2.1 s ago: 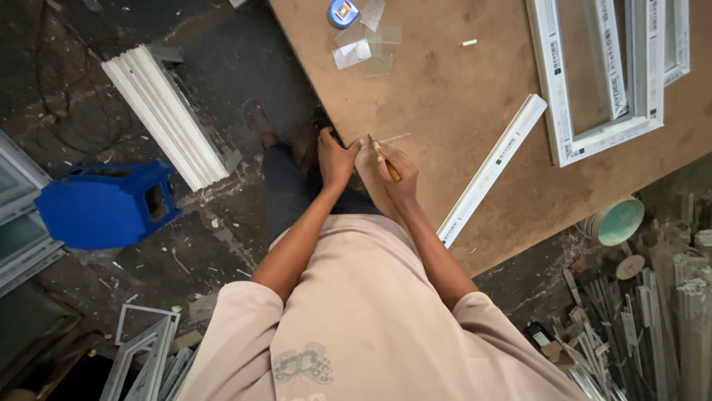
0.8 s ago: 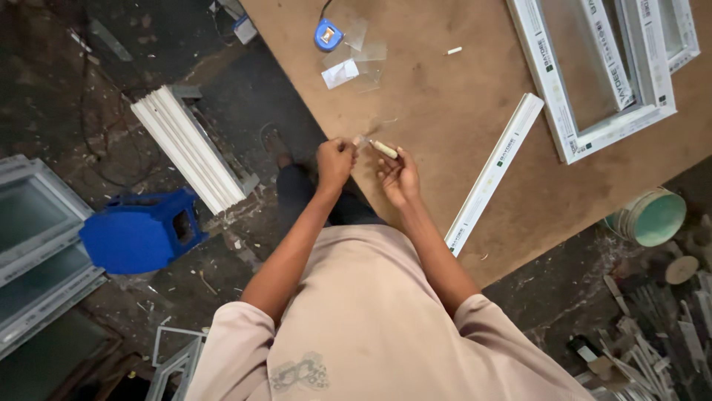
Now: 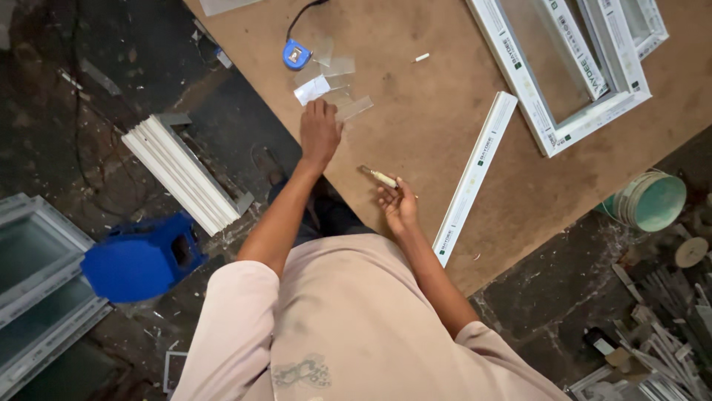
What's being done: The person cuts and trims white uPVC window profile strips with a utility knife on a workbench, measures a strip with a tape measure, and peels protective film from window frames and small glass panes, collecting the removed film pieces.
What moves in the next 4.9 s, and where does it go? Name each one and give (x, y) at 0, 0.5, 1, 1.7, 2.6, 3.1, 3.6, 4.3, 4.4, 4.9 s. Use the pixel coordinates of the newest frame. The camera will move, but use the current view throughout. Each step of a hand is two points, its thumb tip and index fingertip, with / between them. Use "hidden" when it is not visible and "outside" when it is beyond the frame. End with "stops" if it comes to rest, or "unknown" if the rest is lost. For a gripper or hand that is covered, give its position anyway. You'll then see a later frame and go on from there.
cutter with cream and amber handle: (384, 178) (379, 152) (368, 142) (381, 134) (401, 135) (387, 124) (376, 109) (369, 112) (368, 116) (375, 111)
narrow clear strip: (355, 109) (357, 124) (358, 122) (359, 121) (362, 122) (356, 112) (347, 95) (344, 93) (345, 95) hidden
left hand: (343, 123)/(336, 110) (343, 139)/(338, 123) (343, 134)/(339, 122) (343, 132)/(340, 119) (347, 125)/(344, 112) (346, 109)/(342, 120) (335, 100)/(334, 114) (339, 99)/(340, 92) (343, 101)/(337, 87) (336, 95)/(326, 82)
right hand: (400, 179)/(389, 174) (378, 153)/(375, 142) (362, 144)/(359, 132) (376, 134)/(373, 123) (416, 130)/(405, 124) (402, 117)/(388, 113) (386, 97)/(373, 93) (383, 106)/(372, 98) (382, 109)/(371, 101) (394, 105)/(379, 100)

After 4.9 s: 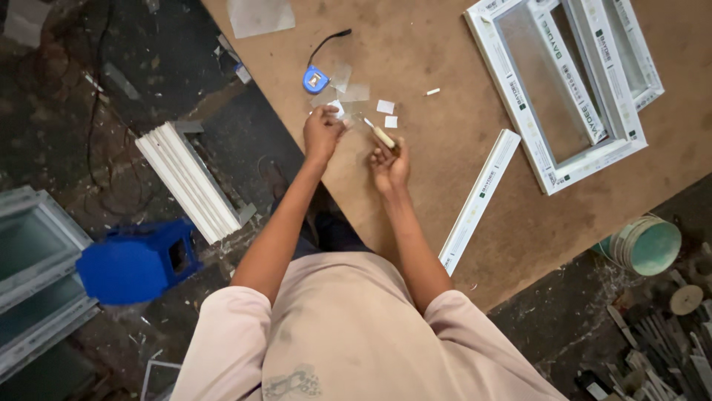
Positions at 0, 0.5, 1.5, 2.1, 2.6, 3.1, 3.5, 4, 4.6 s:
cutter with cream and amber handle: (384, 137) (417, 165) (430, 136) stops
bunch of small clear offcuts: (339, 105) (339, 105) (330, 78) (321, 84) (322, 94) (303, 105) (278, 122) (280, 99) (297, 104)
clear rectangular piece: (340, 77) (340, 77) (340, 77) (340, 77) (340, 77) (340, 77) (340, 77) (340, 77) (361, 69)
left hand: (349, 119)/(340, 106) (356, 132)/(329, 99) (334, 100)/(317, 54) (312, 106)/(304, 70) (319, 81)/(307, 62) (294, 79)/(307, 73) (274, 99)/(282, 85) (271, 73)/(285, 67) (299, 92)/(302, 74)
right hand: (404, 133)/(389, 127) (438, 164)/(422, 159) (437, 158)/(452, 160) (379, 116)/(388, 100) (369, 95)/(367, 82) (316, 105)/(321, 100) (312, 110)/(306, 84) (312, 97)/(314, 92) (361, 77)/(354, 53)

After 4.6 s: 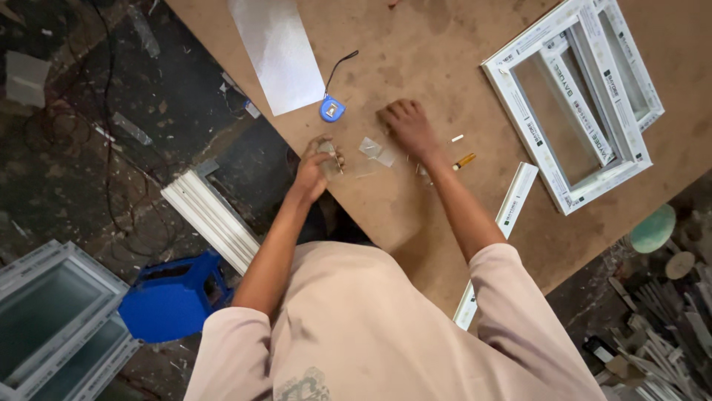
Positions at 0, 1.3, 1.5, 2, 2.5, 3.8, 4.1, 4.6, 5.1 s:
bunch of small clear offcuts: (329, 159) (336, 160) (336, 158) (330, 163) (328, 170) (367, 186) (363, 190) (318, 183) (232, 184)
small clear square piece: (415, 157) (415, 157) (415, 157) (415, 157) (415, 157) (415, 157) (411, 158) (372, 207) hidden
clear rectangular piece: (386, 120) (358, 155) hidden hidden hidden hidden hidden hidden hidden
left hand: (333, 152)/(333, 133) (318, 135)/(340, 135) (324, 139)/(341, 138) (331, 145)/(335, 134) (327, 155)/(331, 143) (362, 159)/(380, 168) (364, 168)/(375, 165) (307, 167)/(315, 158) (219, 171)/(227, 158)
right hand: (387, 129)/(379, 109) (352, 159)/(359, 151) (366, 159)/(371, 145) (385, 170)/(384, 151) (361, 178)/(355, 169) (372, 194)/(378, 180) (409, 162)/(413, 147) (379, 207)/(378, 200) (384, 213)/(397, 200)

